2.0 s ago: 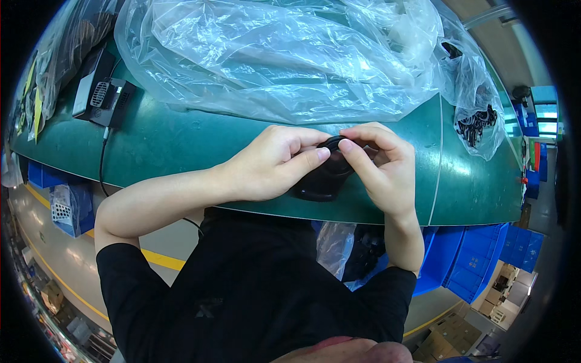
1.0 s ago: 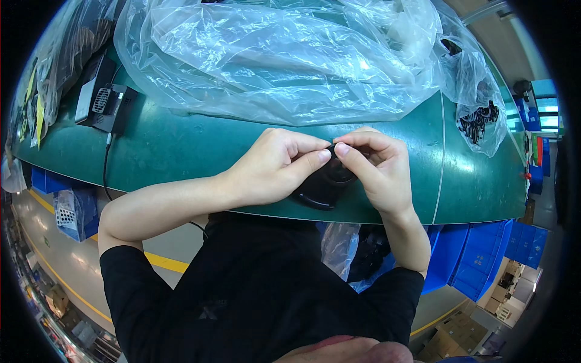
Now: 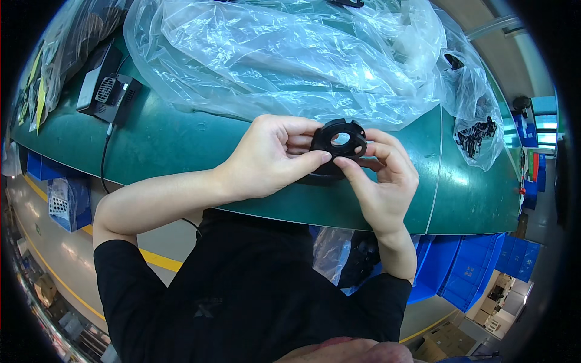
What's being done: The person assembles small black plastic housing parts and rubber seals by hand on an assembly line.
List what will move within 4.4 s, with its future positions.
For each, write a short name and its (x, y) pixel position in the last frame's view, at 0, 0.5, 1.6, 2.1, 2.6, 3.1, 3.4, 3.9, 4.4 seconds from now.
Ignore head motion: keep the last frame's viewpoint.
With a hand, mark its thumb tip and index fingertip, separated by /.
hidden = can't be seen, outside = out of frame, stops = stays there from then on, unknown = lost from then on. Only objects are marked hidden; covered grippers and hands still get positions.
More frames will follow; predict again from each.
black plastic housing plate with round hole: (333, 152) (334, 154) (317, 172) (312, 183) (319, 179) (337, 171) (340, 170) (341, 177) (335, 177)
black C-shaped seal: (362, 147) (362, 155) (338, 152) hidden hidden hidden hidden hidden hidden
left hand: (325, 157)/(336, 132) (327, 163)/(337, 140) (329, 155)/(335, 144) (324, 156)/(329, 151) (329, 151)/(338, 148) (335, 155)/(343, 148) (334, 152)/(342, 144) (335, 160)/(345, 154) (331, 148)/(339, 155)
right hand: (343, 159)/(359, 146) (341, 164)/(359, 151) (341, 163)/(350, 142) (335, 164)/(341, 140) (343, 156)/(345, 138) (360, 151)/(369, 127) (351, 156)/(361, 124) (359, 158)/(352, 136) (358, 162)/(352, 140)

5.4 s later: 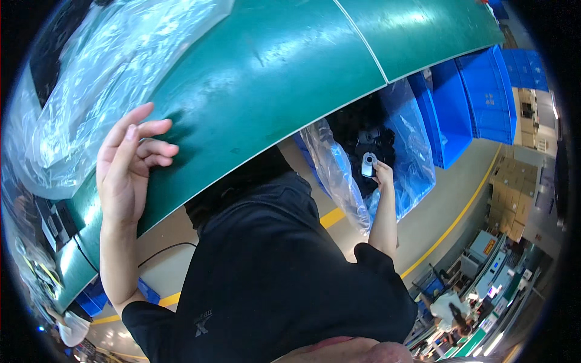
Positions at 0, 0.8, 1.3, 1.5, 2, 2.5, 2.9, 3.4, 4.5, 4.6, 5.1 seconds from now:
black plastic housing plate with round hole: outside outside outside outside outside (138, 124) (162, 113) (178, 99) (164, 94) (167, 96) (154, 113)
flat black ring: hidden hidden hidden hidden hidden hidden hidden hidden (171, 52) (174, 53) (158, 63)
left hand: (131, 125)/(150, 105) (170, 134)/(185, 117) (170, 126)/(187, 106) (175, 123)/(190, 103) (149, 110)/(168, 91) (130, 104)/(150, 86) (138, 99)/(159, 84) (160, 80)/(178, 67) (161, 88)/(164, 70) (167, 90)/(171, 72) (142, 99)/(160, 83)
right hand: (374, 162)/(374, 159) (370, 153)/(362, 148) outside outside (99, 12)/outside (191, 121)/(144, 104) outside outside (187, 37)/(198, 46) (186, 43)/(198, 50) (165, 58)/(165, 57)

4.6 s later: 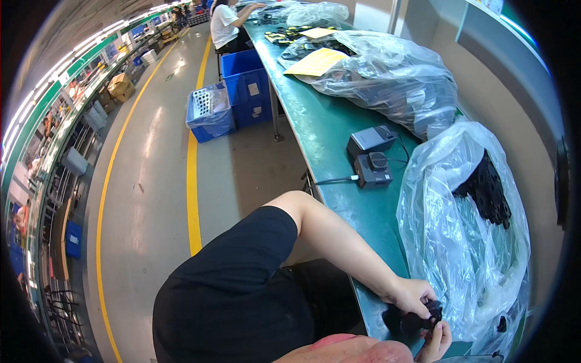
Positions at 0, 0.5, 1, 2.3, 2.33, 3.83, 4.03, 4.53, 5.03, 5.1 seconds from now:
flat black ring: (436, 313) (438, 314) (427, 311) (421, 313) (421, 314) (423, 310) (423, 312) (423, 319) stops
black C-shaped seal: hidden hidden hidden outside outside (413, 341) (416, 340) (426, 336) (428, 326) (428, 326)
left hand: (424, 318)/(429, 315) (428, 306)/(426, 310) (424, 311)/(431, 308) (424, 310)/(423, 311) (423, 310)/(422, 312) (428, 304)/(426, 307) (426, 305)/(425, 310) (422, 314)/(425, 318) stops
right hand: (439, 324)/(431, 325) (439, 321)/(439, 316) (428, 317)/(439, 313) outside outside (415, 354)/(421, 355) (410, 349)/(433, 341) (414, 336)/(439, 329) (414, 328)/(443, 319) (414, 328)/(442, 318)

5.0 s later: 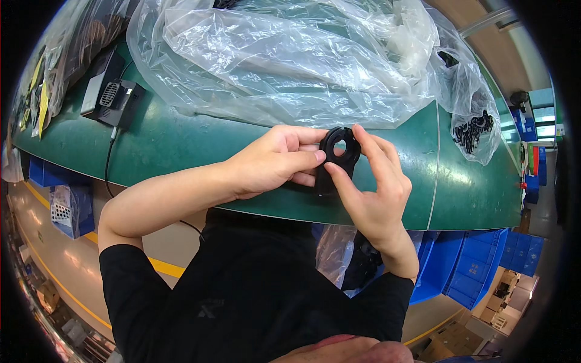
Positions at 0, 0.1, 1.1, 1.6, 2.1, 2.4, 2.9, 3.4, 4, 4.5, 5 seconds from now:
black plastic housing plate with round hole: (336, 162) (336, 161) (324, 181) (329, 159) (329, 157) (329, 157) (331, 157) (320, 176) (312, 181) (321, 175) (319, 162)
black C-shaped seal: (352, 150) (352, 149) (332, 147) (353, 144) (354, 148) (357, 152) (357, 144) (341, 152) stops
left hand: (326, 153)/(341, 137) (327, 152)/(342, 138) (323, 159)/(329, 160) (324, 144)/(330, 138) (325, 160)/(334, 143) (324, 165)/(335, 142) (325, 165)/(334, 136) (331, 164)/(338, 147) (323, 158)/(327, 151) (329, 157)/(338, 143) (324, 168)/(337, 144)
right hand: (338, 166)/(361, 126) (338, 166)/(359, 127) (336, 152)/(334, 145) (340, 159)/(355, 122) (339, 159)/(356, 143) (342, 165)/(356, 150) (348, 159)/(360, 132) (344, 168)/(349, 149) (335, 166)/(332, 156) (345, 160)/(340, 150) (341, 157)/(354, 140)

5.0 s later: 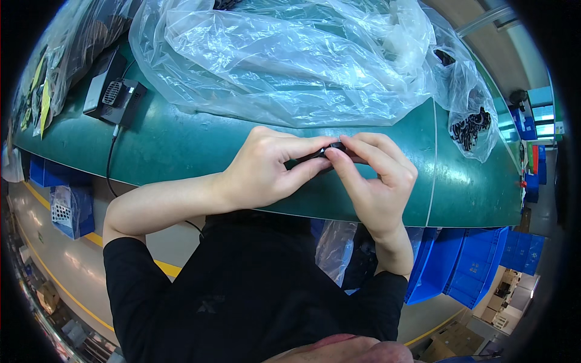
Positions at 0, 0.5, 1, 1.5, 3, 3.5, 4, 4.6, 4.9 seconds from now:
black plastic housing plate with round hole: (316, 157) (318, 151) (321, 167) (310, 169) (332, 163) (336, 161) (334, 174) (331, 169) (347, 207)
flat black ring: hidden hidden hidden hidden hidden (337, 144) (335, 148) (333, 154) (350, 195)
black C-shaped seal: (333, 147) (332, 135) (328, 141) hidden hidden hidden hidden hidden hidden
left hand: (320, 163)/(333, 139) (319, 152)/(328, 126) (319, 151)/(327, 134) (312, 147)/(318, 140) (321, 146)/(331, 143) (324, 145)/(336, 143) (326, 146)/(335, 158) (322, 140)/(331, 154) (316, 129)/(330, 143)
right hand: (337, 152)/(350, 134) (342, 148)/(353, 136) (338, 149)/(343, 144) (327, 152)/(333, 148) (351, 139)/(345, 130) (346, 147)/(352, 119) (350, 142)/(338, 131) (345, 168)/(347, 140) (359, 208)/(361, 185)

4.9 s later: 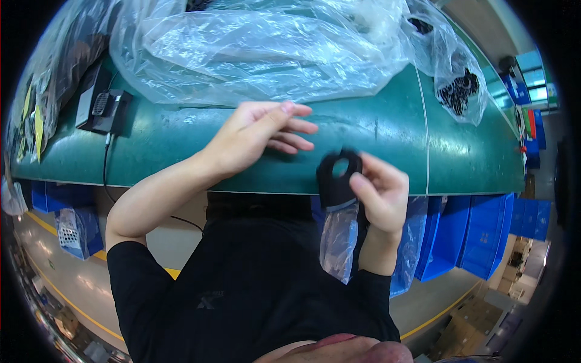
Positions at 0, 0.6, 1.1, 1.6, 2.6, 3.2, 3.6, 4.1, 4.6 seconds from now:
black plastic housing plate with round hole: (339, 180) (373, 241) hidden hidden hidden hidden hidden hidden hidden
black plastic housing plate with round hole: hidden hidden hidden hidden hidden hidden outside outside (266, 31)
flat black ring: (340, 167) (377, 237) hidden hidden hidden hidden hidden hidden hidden
left hand: (293, 104)/(312, 118) (277, 103)/(292, 108) (278, 100)/(291, 104) (303, 138)/(315, 133) (301, 155)/(309, 149) (297, 154)/(306, 148) (299, 156)/(306, 150) (298, 151)/(307, 145) (238, 42)/(255, 38)
right hand: (351, 179)/(350, 156) (377, 241)/(378, 237) (374, 222)/(376, 222) (406, 234)/(403, 213) outside outside outside outside (290, 53)/(293, 24)

